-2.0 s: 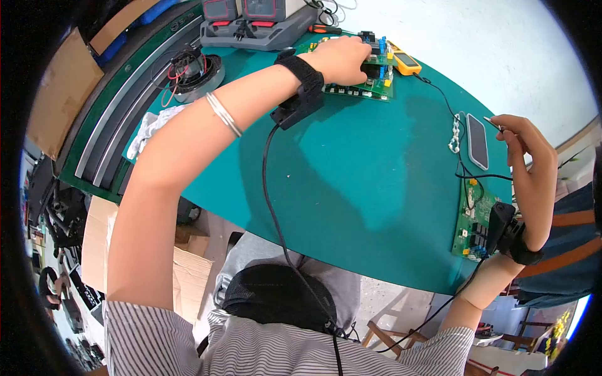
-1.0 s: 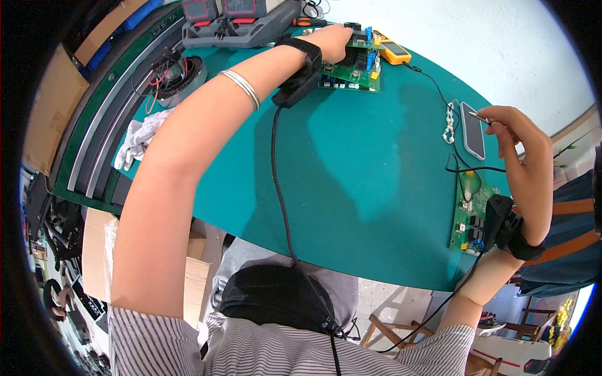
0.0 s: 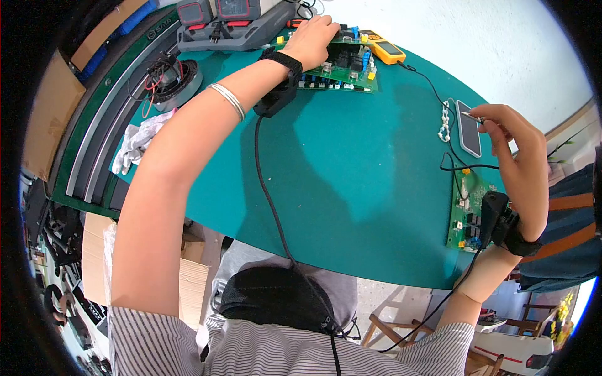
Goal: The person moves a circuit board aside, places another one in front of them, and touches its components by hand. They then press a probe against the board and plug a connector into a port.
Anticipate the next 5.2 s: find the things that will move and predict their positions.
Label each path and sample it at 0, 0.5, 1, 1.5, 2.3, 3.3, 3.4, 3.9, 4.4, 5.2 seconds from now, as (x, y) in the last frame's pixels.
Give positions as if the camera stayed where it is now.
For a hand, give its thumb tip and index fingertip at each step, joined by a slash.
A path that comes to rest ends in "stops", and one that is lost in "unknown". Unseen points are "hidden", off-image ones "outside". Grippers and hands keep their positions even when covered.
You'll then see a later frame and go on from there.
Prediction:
large green circuit board with black relays: (326, 39) (317, 36) (336, 75) (341, 181) (358, 175) stops
black multimeter test probe: (481, 120) (477, 121) (484, 119) (487, 112) (485, 117) (443, 127) (437, 125) (376, 132) (366, 146) (341, 100)
left hand: (318, 42)/(340, 27) (303, 39)/(334, 22) (307, 78)/(365, 59) (320, 191)/(355, 194) (310, 137)/(366, 142) (310, 108)/(352, 101) (322, 105)/(361, 92) (337, 107)/(355, 103) (334, 105)/(346, 108) (336, 93)/(337, 102)
right hand: (491, 122)/(481, 113) (486, 123)/(476, 114) (491, 121)/(482, 114) (495, 113)/(487, 105) (494, 118)/(487, 109) (449, 126)/(444, 122) (443, 128)/(437, 120) (383, 132)/(378, 128) (373, 153)/(368, 144) (347, 101)/(340, 96)

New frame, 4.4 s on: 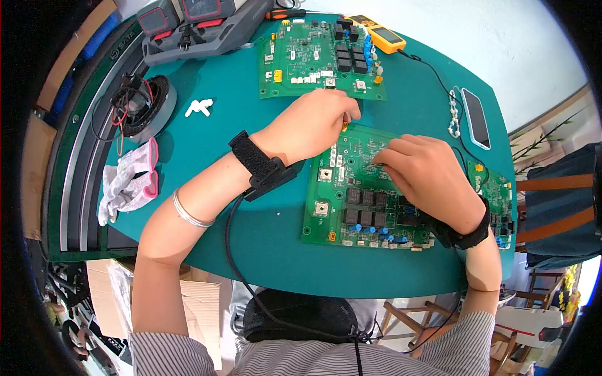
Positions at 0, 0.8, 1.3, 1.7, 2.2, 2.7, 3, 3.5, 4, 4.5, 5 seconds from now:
black multimeter test probe: (384, 164) (350, 110) (344, 112) (346, 116) (350, 135) (325, 214) (324, 215) (315, 215) (333, 239) (381, 207) (435, 167)
left hand: (339, 114)/(354, 116) (341, 99)/(342, 108) (347, 78)/(342, 93) (348, 78)/(343, 95) (350, 86)/(342, 104) (355, 90)/(343, 108) (356, 92)/(344, 107) (355, 92)/(347, 104) (359, 102)/(347, 109) (374, 133)/(374, 125) (411, 169)/(391, 183)
right hand: (392, 170)/(386, 161) (358, 111)/(349, 106) (349, 117)/(342, 109) (350, 117)/(345, 113) (359, 137)/(356, 127) (348, 237)/(350, 227) (347, 233)/(349, 225) (335, 240)/(336, 234) (348, 258)/(333, 246) (350, 252)/(339, 241) (438, 156)/(436, 148)

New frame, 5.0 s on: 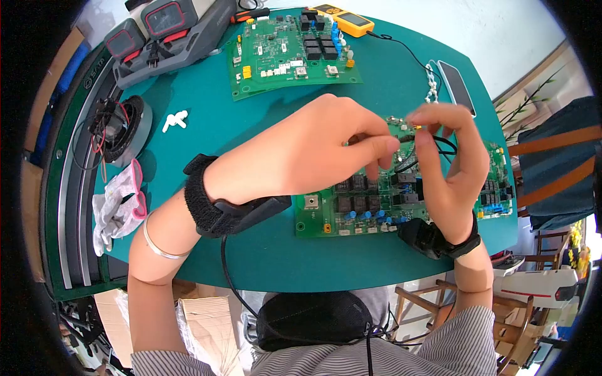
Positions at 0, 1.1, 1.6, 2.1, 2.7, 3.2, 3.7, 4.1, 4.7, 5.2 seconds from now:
large green circuit board with black relays: (362, 174) (363, 171) (363, 170) (347, 137) (346, 136) (350, 147) stops
black multimeter test probe: (421, 137) (451, 144) (444, 146) (452, 129) (367, 177) (360, 187) (354, 195) stops
left hand: (396, 143)/(378, 162) (354, 209)/(379, 177) (330, 209)/(377, 188) (311, 166)/(358, 139) (315, 165)/(341, 126) (318, 181)/(351, 148) (317, 180)/(356, 147) stops
right hand: (423, 126)/(419, 118) (468, 116)/(437, 137) (459, 115)/(432, 137) (476, 119)/(441, 125) (349, 187)/(347, 177) (344, 199)/(339, 189) (340, 208)/(331, 195) (341, 207)/(333, 193) (343, 205)/(338, 194) (343, 206)/(338, 195)

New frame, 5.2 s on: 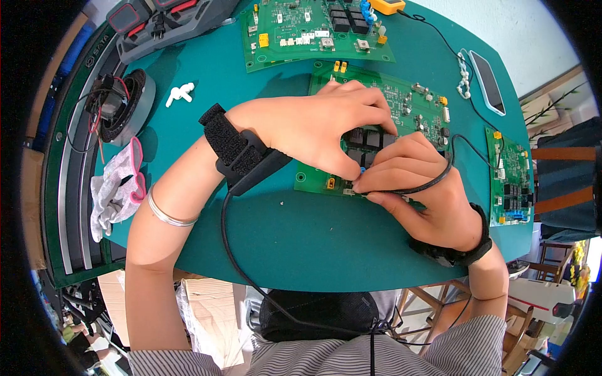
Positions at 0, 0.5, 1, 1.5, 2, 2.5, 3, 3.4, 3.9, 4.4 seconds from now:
large green circuit board with black relays: (375, 131) (376, 131) (376, 131) (385, 124) (364, 120) (371, 116) stops
black multimeter test probe: (388, 191) (387, 192) (400, 183) (425, 161) (421, 169) (407, 168) (399, 177) (404, 177) (396, 182) (403, 180)
right hand: (370, 201)/(366, 189) (370, 201)/(368, 189) (376, 191)/(380, 181) (397, 166)/(403, 165) (393, 173)/(399, 168) (383, 177)/(389, 169) (377, 183)/(381, 174) stops

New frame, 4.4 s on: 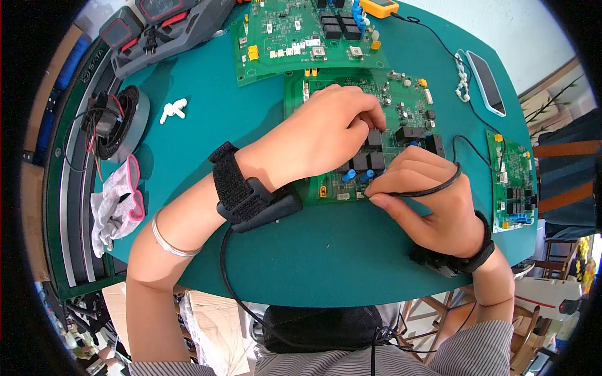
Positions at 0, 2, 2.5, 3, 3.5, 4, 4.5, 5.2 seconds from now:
black multimeter test probe: (400, 195) (405, 190) (395, 198) (396, 195) (405, 188) (421, 175) (413, 176) (414, 176)
right hand: (372, 201)/(378, 193) (377, 199)/(382, 191) (374, 206)/(376, 198) (373, 201)/(376, 193) (376, 197)/(380, 188) (392, 181)/(400, 183) (383, 183)/(393, 186) (384, 180)/(395, 191)

